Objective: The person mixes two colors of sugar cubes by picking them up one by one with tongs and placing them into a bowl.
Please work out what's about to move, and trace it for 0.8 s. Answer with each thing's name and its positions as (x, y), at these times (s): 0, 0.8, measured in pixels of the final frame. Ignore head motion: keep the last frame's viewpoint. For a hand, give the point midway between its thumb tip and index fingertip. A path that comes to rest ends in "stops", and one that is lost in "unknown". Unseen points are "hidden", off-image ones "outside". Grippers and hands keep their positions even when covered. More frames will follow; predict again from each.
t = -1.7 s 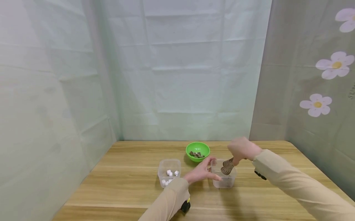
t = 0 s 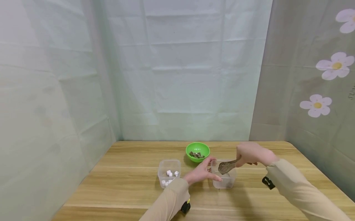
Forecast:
metal tongs: (230, 165) (233, 159)
brown sugar cube: (220, 170) (222, 162)
right hand: (236, 166) (242, 163)

